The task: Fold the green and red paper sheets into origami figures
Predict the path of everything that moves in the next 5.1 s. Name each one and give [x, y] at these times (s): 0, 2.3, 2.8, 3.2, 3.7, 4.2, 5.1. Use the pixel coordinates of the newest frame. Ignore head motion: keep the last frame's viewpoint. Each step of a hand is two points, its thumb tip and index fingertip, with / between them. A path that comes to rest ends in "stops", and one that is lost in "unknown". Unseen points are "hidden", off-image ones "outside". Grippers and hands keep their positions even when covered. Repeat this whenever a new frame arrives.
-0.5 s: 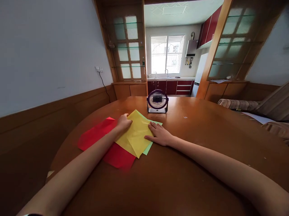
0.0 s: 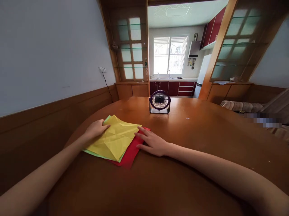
yellow paper sheet: [116, 138] [130, 130] [130, 130] [130, 130] [130, 130] [132, 131] [130, 135]
green paper sheet: [102, 151] [119, 142] stops

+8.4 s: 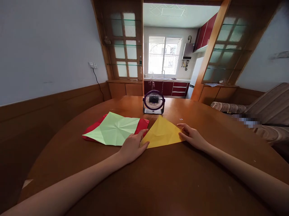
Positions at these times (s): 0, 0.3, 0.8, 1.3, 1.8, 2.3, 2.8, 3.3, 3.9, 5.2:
yellow paper sheet: [162, 133] [164, 134] [167, 137] [166, 139] [167, 140] [166, 139] [165, 140] [166, 140] [166, 138] [169, 137]
left hand: [147, 141]/[147, 130] [157, 140]/[160, 129] [170, 147]/[171, 137] [166, 144]/[168, 136] [164, 143]/[165, 136] [164, 143]/[164, 134] [165, 134]/[165, 128] [167, 136]/[164, 126] [168, 137]/[160, 125] [174, 142]/[165, 129]
right hand: [180, 133]/[177, 126] [181, 134]/[177, 129] [181, 135]/[177, 133] [171, 131]/[165, 131] [167, 129]/[160, 126] [172, 126]/[164, 122] [172, 133]/[167, 133] [173, 141]/[168, 130] [183, 144]/[179, 131] [174, 141]/[171, 129]

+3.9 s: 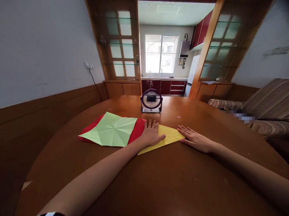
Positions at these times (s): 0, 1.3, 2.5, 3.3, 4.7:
green paper sheet: [112, 128] [112, 128] [109, 128] [106, 131] [106, 131]
red paper sheet: [137, 130] [137, 130] [129, 138] [131, 134] [131, 134]
left hand: [166, 135]/[158, 123] [171, 140]/[163, 128] [137, 136]/[140, 125] [151, 135]/[150, 130] [152, 140]/[147, 137]
right hand: [181, 141]/[177, 129] [172, 139]/[168, 128] [172, 140]/[169, 127] [160, 128]/[157, 120] [190, 137]/[191, 140]

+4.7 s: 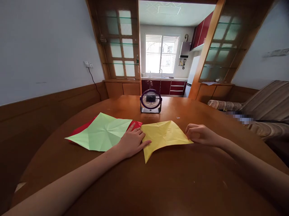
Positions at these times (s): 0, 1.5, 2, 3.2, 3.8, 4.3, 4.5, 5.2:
left hand: [151, 141]/[146, 138] [176, 138]/[178, 135] [176, 138]/[178, 135] [176, 138]/[177, 135] [176, 138]/[177, 135] [176, 138]/[177, 135] [176, 138]/[178, 136] [177, 144]/[186, 146]
right hand: [189, 139]/[190, 141] [191, 140]/[183, 142] [192, 141]/[181, 139] [198, 148]/[190, 152] [197, 146]/[189, 150] [197, 147]/[188, 150] [197, 148]/[192, 152] [197, 147]/[191, 150]

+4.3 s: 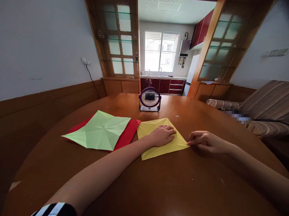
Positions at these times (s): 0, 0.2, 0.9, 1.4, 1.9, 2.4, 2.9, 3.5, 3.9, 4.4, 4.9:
left hand: [175, 137]/[176, 133] [175, 137]/[176, 134] [176, 142]/[185, 145] [175, 142]/[186, 146] [175, 142]/[186, 146] [175, 142]/[186, 145] [172, 138]/[178, 137] [168, 142]/[170, 134] unknown
right hand: [196, 146]/[187, 148] [196, 147]/[191, 150] [195, 146]/[190, 148] [189, 144]/[192, 143] [189, 144]/[193, 144] [188, 145]/[193, 144] [187, 140]/[189, 140] [190, 138]/[187, 138] [190, 141]/[183, 135] [188, 142]/[182, 132] [185, 147]/[175, 135]

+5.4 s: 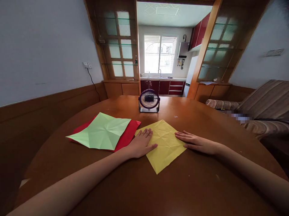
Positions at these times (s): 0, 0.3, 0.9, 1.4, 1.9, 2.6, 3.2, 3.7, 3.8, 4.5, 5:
yellow paper sheet: [162, 142] [168, 143] [167, 142] [167, 141] [168, 137] [171, 131] [168, 132] [170, 133] [171, 133] [172, 138] [168, 141]
left hand: [158, 145]/[153, 132] [152, 164]/[159, 141] [153, 159]/[157, 140] [155, 157]/[158, 143] [153, 142]/[155, 141] [155, 139]/[151, 143] [153, 138]/[150, 132] [164, 140]/[165, 135] [165, 140]/[166, 136] [163, 138]/[160, 124] [162, 139]/[162, 137]
right hand: [186, 147]/[176, 135] [190, 142]/[180, 135] [192, 148]/[182, 138] [189, 141]/[183, 139] [192, 151]/[180, 135] [188, 132]/[193, 139] [186, 132]/[183, 127] [183, 133]/[179, 130] [179, 130]/[176, 128] [164, 124]/[167, 124] [162, 121]/[164, 124]

